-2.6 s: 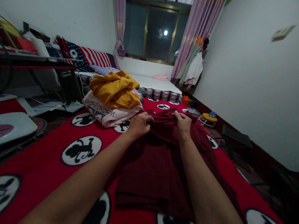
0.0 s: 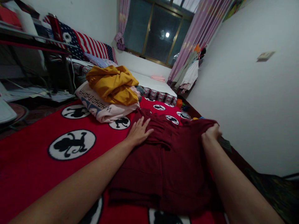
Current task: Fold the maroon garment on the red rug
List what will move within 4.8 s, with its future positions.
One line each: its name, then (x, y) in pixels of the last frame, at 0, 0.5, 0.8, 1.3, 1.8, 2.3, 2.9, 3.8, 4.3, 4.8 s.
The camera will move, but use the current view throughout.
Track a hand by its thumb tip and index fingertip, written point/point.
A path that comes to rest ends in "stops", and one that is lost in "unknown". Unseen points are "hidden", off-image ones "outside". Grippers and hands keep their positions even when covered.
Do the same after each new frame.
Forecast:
maroon sweatshirt: hidden (154, 160) (154, 160) (156, 161) (150, 156) (148, 155) (150, 155) (150, 157) (151, 157) (149, 155)
left hand: (152, 128)/(149, 119) (155, 118)/(154, 107) (158, 143)/(160, 131) (150, 134)/(159, 134) (148, 120)/(146, 127) (138, 132)/(140, 126) (136, 114)/(141, 113) (149, 131)/(153, 134) (156, 139)/(160, 141) (132, 121)/(130, 116)

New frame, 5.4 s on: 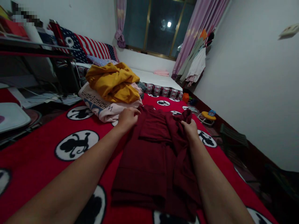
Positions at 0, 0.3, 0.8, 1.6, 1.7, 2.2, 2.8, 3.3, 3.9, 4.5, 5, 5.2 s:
maroon sweatshirt: (159, 156) (157, 155) (156, 155) (158, 153) (158, 153) (158, 154) (159, 147) (157, 148) (158, 146) (159, 150) (157, 160) (157, 160)
left hand: (138, 114)/(141, 114) (141, 121)/(143, 120) (146, 120)/(143, 116) (140, 117)/(141, 117) (140, 117)/(141, 117) (136, 113)/(137, 114) (139, 118)/(134, 117) (133, 116)/(135, 116) (140, 109)/(141, 109) (149, 121)/(149, 113) (141, 131)/(143, 119) (135, 144)/(140, 130)
right hand: (183, 121)/(187, 118) (166, 118)/(167, 113) (168, 118)/(168, 121) (139, 148)/(140, 145) (139, 149)/(138, 147) (136, 144)/(133, 144) (119, 182)/(128, 164) (108, 186)/(115, 177) (110, 180)/(115, 176) (107, 182)/(111, 177) (130, 151)/(131, 149) (137, 160)/(137, 155)

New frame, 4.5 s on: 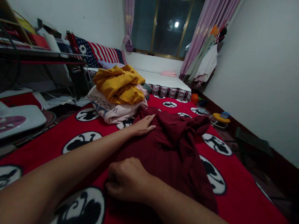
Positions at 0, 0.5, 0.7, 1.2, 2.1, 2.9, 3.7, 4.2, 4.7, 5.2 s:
maroon sweatshirt: (164, 156) (160, 167) (160, 167) (157, 156) (157, 152) (160, 158) (161, 160) (157, 160) stops
left hand: (154, 123)/(154, 115) (145, 133)/(147, 121) (138, 146)/(144, 133) (142, 125)/(144, 125) (149, 130)/(146, 121) (155, 134)/(157, 126) (154, 133)/(151, 122) (145, 119)/(147, 118) (142, 118)/(140, 116) (142, 133)/(150, 131)
right hand: (108, 186)/(112, 181) (132, 155)/(133, 153) (139, 164)/(140, 160) (155, 132)/(153, 126) (155, 110)/(157, 112) (187, 108)/(187, 104) (208, 112)/(207, 112) (186, 103)/(186, 103) (167, 127)/(169, 125) (179, 136)/(180, 132)

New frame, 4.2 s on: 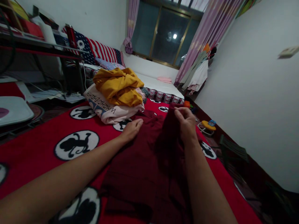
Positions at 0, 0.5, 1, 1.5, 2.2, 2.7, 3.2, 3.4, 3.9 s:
left hand: (142, 122)/(143, 121) (139, 121)/(137, 119) (139, 136)/(146, 134) (138, 123)/(144, 122) (139, 129)/(138, 127) (136, 112)/(136, 111) unknown
right hand: (181, 110)/(180, 110) (162, 131)/(164, 129) (173, 140)/(173, 136) (167, 140)/(166, 137) (158, 129)/(159, 127) (158, 112)/(156, 112) (149, 127)/(149, 125) (170, 110)/(160, 114) (164, 128)/(164, 119)

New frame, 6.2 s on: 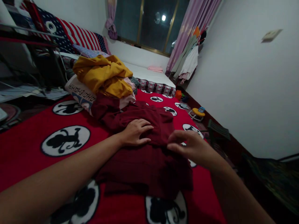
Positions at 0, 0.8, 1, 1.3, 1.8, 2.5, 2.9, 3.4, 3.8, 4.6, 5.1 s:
maroon sweatshirt: (146, 149) (148, 146) (141, 147) (141, 148) (141, 143) (143, 144) (143, 143) (143, 146) stops
left hand: (150, 141)/(154, 129) (124, 112)/(134, 109) (118, 109)/(128, 108) (122, 130)/(124, 130) (144, 110)/(144, 108) (145, 108)/(144, 107) (140, 106)/(138, 106) (137, 108)/(137, 108) (139, 108)/(137, 108) (104, 111)/(97, 96) (77, 85)/(72, 78)
right hand: (168, 145)/(169, 143) (201, 147)/(197, 148) (170, 175)/(163, 164) (145, 139)/(143, 132) (146, 137)/(143, 132) (170, 115)/(169, 115) (169, 113)/(168, 114) (158, 114)/(159, 108) (149, 118)/(152, 111) (140, 123)/(143, 116) (148, 117)/(147, 115)

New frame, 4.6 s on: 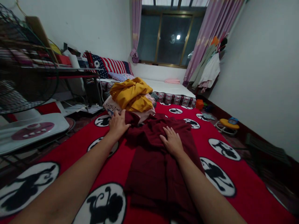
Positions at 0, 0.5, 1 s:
left hand: (130, 123)/(125, 111) (113, 104)/(110, 99) unknown
right hand: (161, 136)/(163, 128) (168, 130)/(167, 127) (192, 124)/(179, 122)

